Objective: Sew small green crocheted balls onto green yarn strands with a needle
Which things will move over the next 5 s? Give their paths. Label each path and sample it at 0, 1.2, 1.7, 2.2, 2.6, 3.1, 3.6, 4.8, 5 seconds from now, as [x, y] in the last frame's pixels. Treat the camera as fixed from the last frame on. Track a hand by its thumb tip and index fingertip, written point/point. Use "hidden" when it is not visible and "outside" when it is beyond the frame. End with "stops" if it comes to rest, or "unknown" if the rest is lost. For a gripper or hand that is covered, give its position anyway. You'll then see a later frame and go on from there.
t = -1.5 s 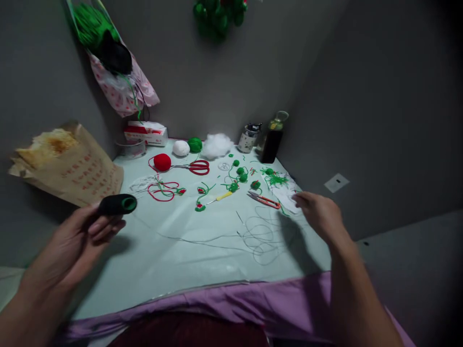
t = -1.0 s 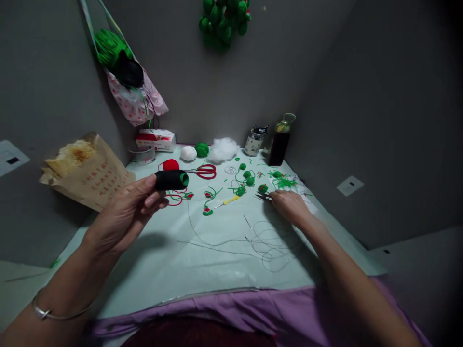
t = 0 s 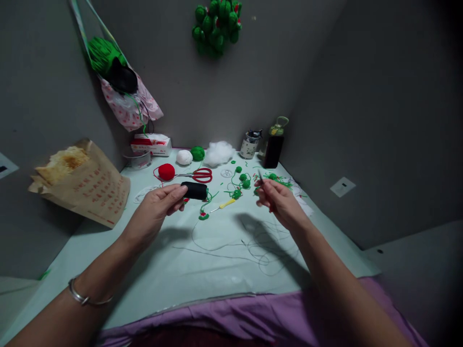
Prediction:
dark thread spool: [194, 191] [237, 213] [325, 217] [321, 219] stops
orange thread snips: [263, 186] [252, 212] [276, 217] [292, 221] [277, 217] [250, 210] stops
length of thin dark thread: [257, 246] [264, 248] [267, 244] [261, 247] [236, 249] [264, 234] [265, 236] [244, 245] [245, 246]
left hand: [188, 186]/[184, 203] [232, 208]/[226, 223] [199, 199]/[201, 198] [207, 228]/[208, 231] [204, 223]/[202, 230] [185, 216]/[187, 216] [188, 217]/[189, 216] [181, 235]/[178, 236] [177, 247]/[177, 249]
right hand: [264, 183]/[254, 188] [242, 218]/[236, 208] [326, 220]/[332, 213] [287, 227]/[288, 220] [241, 211]/[237, 203] [199, 214]/[201, 221] [189, 224]/[189, 221] [217, 198]/[219, 201] [227, 192]/[231, 196]

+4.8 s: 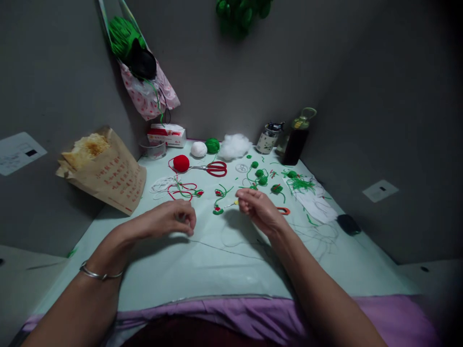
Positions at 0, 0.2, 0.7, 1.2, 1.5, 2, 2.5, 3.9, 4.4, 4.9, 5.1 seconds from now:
length of thin dark thread: [264, 246] [265, 247] [296, 240] [298, 241] [301, 241] [302, 241] [305, 242] [268, 230] [275, 224] [274, 226] [273, 229]
left hand: [197, 229]/[194, 229] [192, 240]/[192, 243] [211, 215]/[209, 220] [205, 200]/[203, 202] [206, 198]/[209, 196] [212, 205]/[210, 210] [215, 214]/[215, 199] [171, 176]/[174, 182] [181, 184]/[179, 188] [180, 178]/[179, 168] [208, 185]/[211, 176]
right hand: [236, 194]/[237, 197] [247, 188]/[251, 192] [217, 210]/[218, 215] [219, 211]/[219, 215] [218, 212]/[219, 217] [216, 216]/[216, 220] [219, 213]/[219, 218] [258, 189]/[253, 208] [281, 182]/[282, 194] [261, 190]/[262, 201] [252, 196]/[252, 207]

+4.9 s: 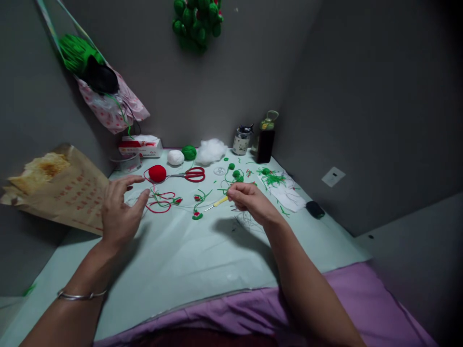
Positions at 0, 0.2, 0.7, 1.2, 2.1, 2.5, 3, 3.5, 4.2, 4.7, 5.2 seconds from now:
length of thin dark thread: [242, 222] [242, 224] [237, 223] [222, 224] [221, 223] [217, 224] [213, 222] [208, 222] [206, 214] [205, 214] [201, 216]
left hand: [149, 189]/[148, 179] [177, 192]/[180, 183] [198, 198]/[196, 209] [174, 196]/[169, 207] [161, 189]/[159, 199] [156, 187]/[152, 196] [144, 183]/[144, 192] [144, 182]/[143, 191] [136, 181]/[136, 189] [118, 179]/[119, 185] [126, 179]/[128, 185]
right hand: [227, 191]/[231, 201] [220, 196]/[224, 207] [228, 186]/[221, 193] [254, 224]/[253, 228] [269, 217]/[270, 221] [245, 229]/[239, 232] [271, 208]/[272, 213] [230, 216]/[227, 218] [281, 185]/[276, 182] unknown

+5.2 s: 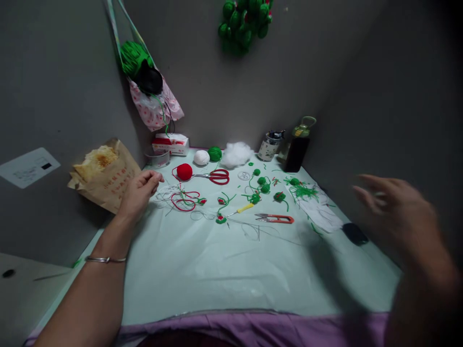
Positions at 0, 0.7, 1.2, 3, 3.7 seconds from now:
length of thin dark thread: [228, 222] [214, 207] [240, 214] [176, 215] [181, 216]
left hand: [163, 175]/[163, 181] [181, 184]/[188, 177] [183, 201]/[182, 198] [140, 168]/[141, 172] [134, 172]/[133, 171]
right hand: [336, 186]/[333, 180] [221, 199]/[224, 212] [328, 194]/[325, 207] unknown

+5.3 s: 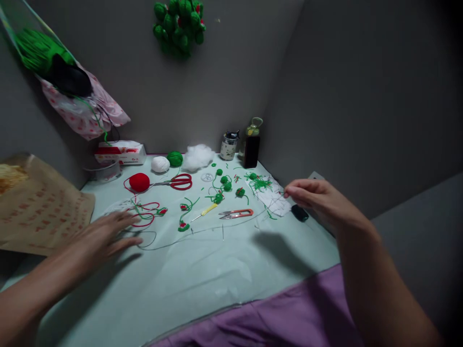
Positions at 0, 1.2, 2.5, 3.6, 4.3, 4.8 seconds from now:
length of thin dark thread: [170, 242] [162, 234] [129, 242] [141, 236] [140, 234] [130, 237]
sewing needle: [223, 232] [223, 232] hidden [223, 230] [206, 213] [202, 213]
right hand: [288, 189]/[285, 198] [260, 192]/[262, 200] [212, 207]/[202, 193] [290, 210]/[290, 215] [219, 201]/[218, 204] [206, 211]/[205, 215]

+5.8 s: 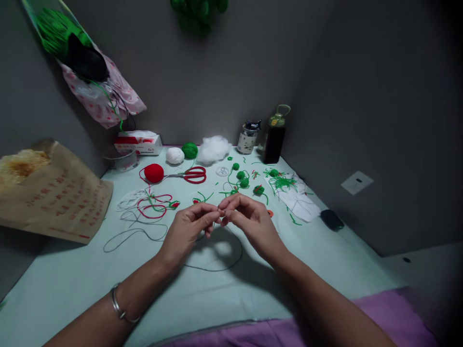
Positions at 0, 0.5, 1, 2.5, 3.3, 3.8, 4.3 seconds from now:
sewing needle: [220, 216] [222, 218] [222, 218] hidden hidden hidden [200, 200]
left hand: [221, 212]/[221, 215] [221, 216]/[221, 217] [222, 217]/[222, 219] [223, 219]/[221, 222] [223, 220]/[221, 222] [224, 221]/[222, 225] [200, 197]/[198, 202]
right hand: [223, 212]/[228, 218] [224, 213]/[228, 220] [224, 214]/[228, 221] [222, 215]/[228, 225] [223, 214]/[226, 223] [222, 217]/[223, 220] [249, 190]/[250, 196]

